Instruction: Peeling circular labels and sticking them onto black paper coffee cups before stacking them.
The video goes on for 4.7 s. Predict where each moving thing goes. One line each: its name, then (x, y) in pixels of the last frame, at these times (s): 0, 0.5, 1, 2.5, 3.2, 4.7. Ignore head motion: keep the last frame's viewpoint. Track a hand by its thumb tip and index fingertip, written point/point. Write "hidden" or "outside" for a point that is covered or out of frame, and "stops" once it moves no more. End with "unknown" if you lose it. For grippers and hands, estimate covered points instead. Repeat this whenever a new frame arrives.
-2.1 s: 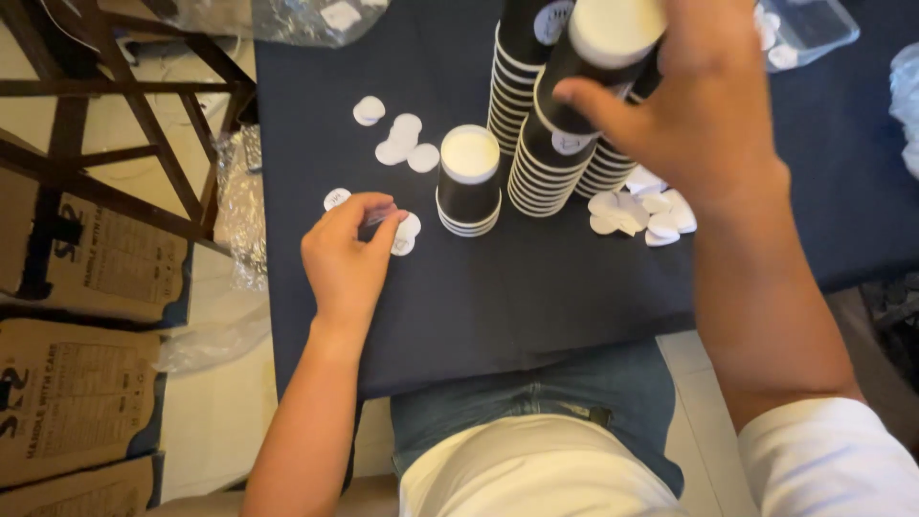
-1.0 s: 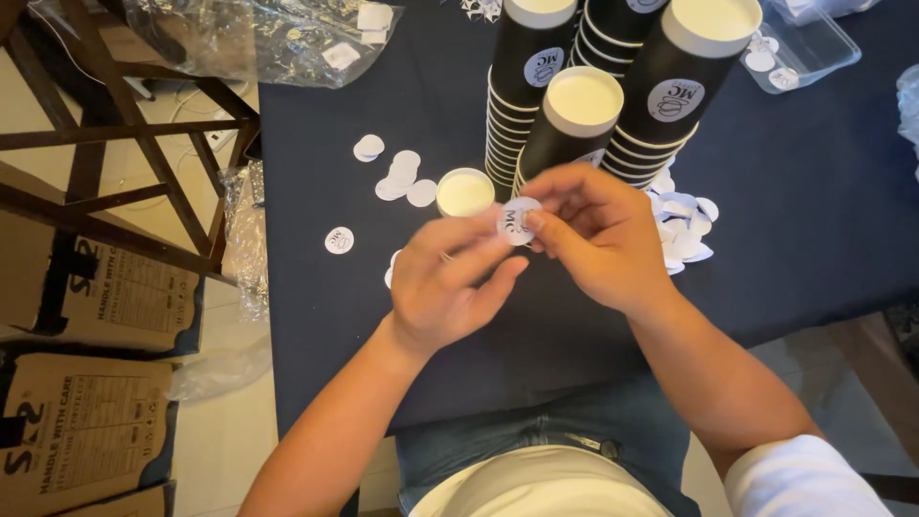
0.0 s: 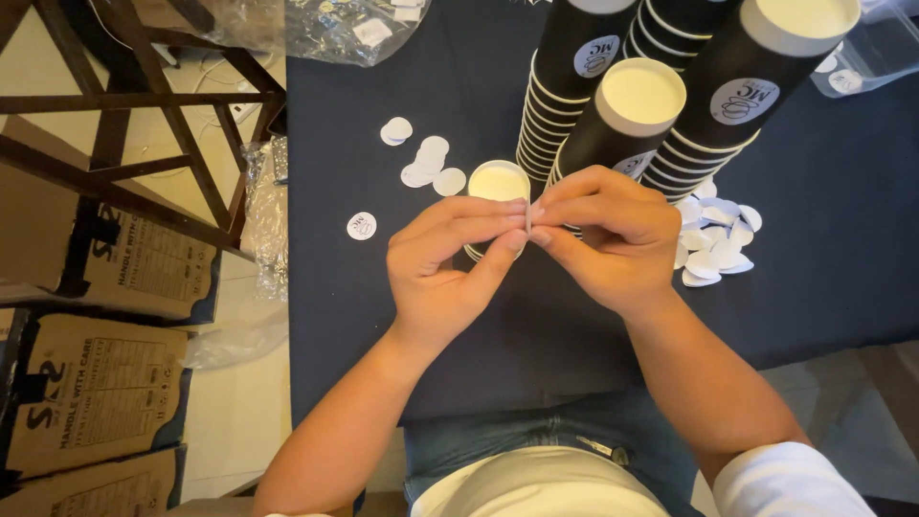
right hand: (529, 228)/(536, 222) (539, 238)/(549, 232) (539, 236)/(549, 235) (537, 231)/(555, 238) (534, 230)/(548, 242) (546, 230)/(598, 206)

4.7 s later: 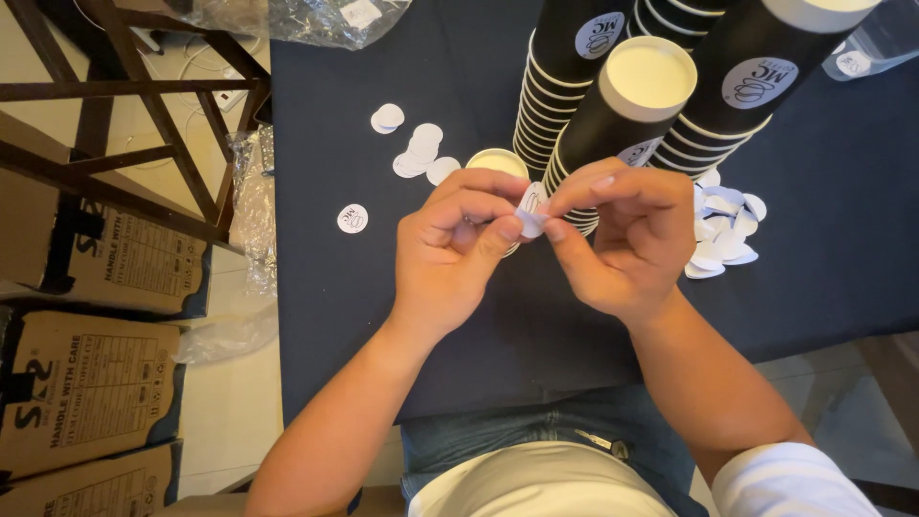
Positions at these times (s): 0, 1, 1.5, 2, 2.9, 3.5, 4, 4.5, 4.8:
round white MC logo label: (533, 210) (517, 195) (520, 197) (519, 195) (516, 219) (537, 261) (502, 228) (537, 195) (818, 196)
black paper coffee cup: (495, 167) (495, 167) (495, 167) (495, 167) (495, 167) (495, 167) (512, 266) (526, 260) (616, 227)
short stack of black paper cups: hidden hidden hidden hidden (476, 251) (476, 251) (512, 292) (521, 290) (497, 203)
left hand: (516, 217)/(519, 219) (514, 219)/(490, 188) (513, 218)/(500, 192) (513, 218)/(489, 188) (514, 221)/(494, 212) (533, 248)/(508, 197) (516, 311)/(525, 202) (527, 319)/(543, 208) (518, 275)/(476, 135)
right hand: (546, 222)/(602, 196) (543, 229)/(611, 148) (534, 213)/(613, 147) (535, 211)/(605, 143) (531, 224)/(584, 165) (551, 252)/(523, 181) (510, 231)/(520, 225) (558, 193)/(542, 199) (857, 226)/(815, 195)

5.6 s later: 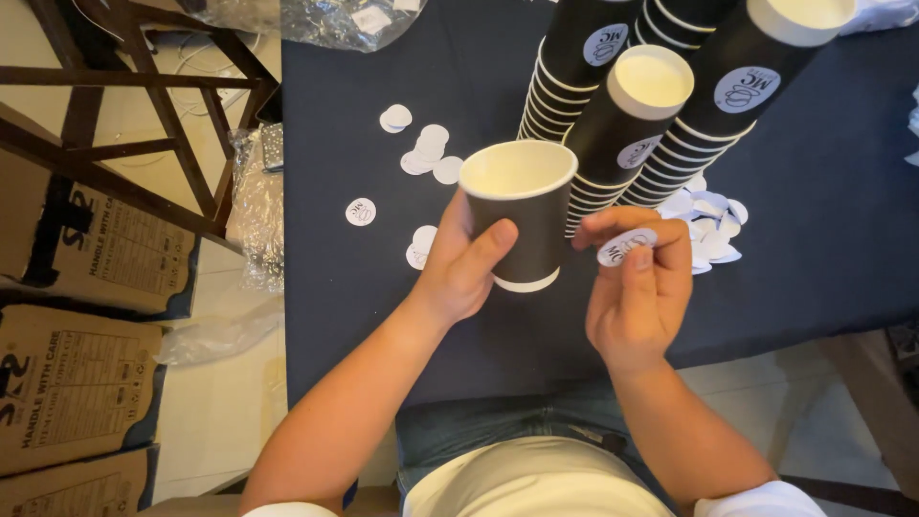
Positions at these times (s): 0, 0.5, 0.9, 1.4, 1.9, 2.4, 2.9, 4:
round white MC logo label: (626, 247) (584, 251) (581, 250) (572, 247) (571, 246) (570, 244) (572, 245) hidden
black paper coffee cup: (521, 215) (541, 223) (555, 221) (556, 221) (555, 220) (558, 219) (562, 221) (607, 233)
left hand: (512, 225)/(516, 157) (537, 216)/(531, 163) (549, 232)/(544, 168) (554, 241)/(546, 170) (557, 237)/(539, 169) (560, 235)/(542, 167) (561, 243)/(551, 168) (582, 296)/(545, 196)
right hand: (650, 246)/(635, 245) (597, 250)/(596, 250) (592, 243)/(608, 230) (582, 239)/(594, 228) (590, 237)/(593, 222) (600, 234)/(620, 208) (677, 230)/(668, 223) (700, 228)/(649, 174)

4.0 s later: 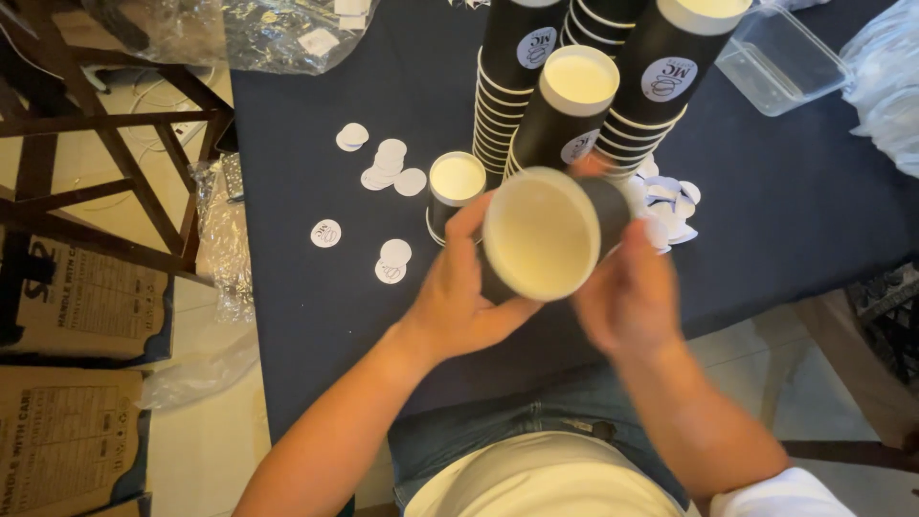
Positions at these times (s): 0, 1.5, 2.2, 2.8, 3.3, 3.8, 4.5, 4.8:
black paper coffee cup: (557, 230) (572, 107) stops
round white MC logo label: (391, 270) (477, 263) (498, 235) (494, 244) stops
left hand: (543, 293)/(493, 201) (457, 255)/(477, 260) (489, 265)/(489, 248) (478, 263)/(482, 255) stops
right hand: (642, 216)/(591, 169) (485, 266)/(489, 253) (489, 252)/(497, 247) (491, 261)/(492, 254) (492, 265)/(493, 258) stops

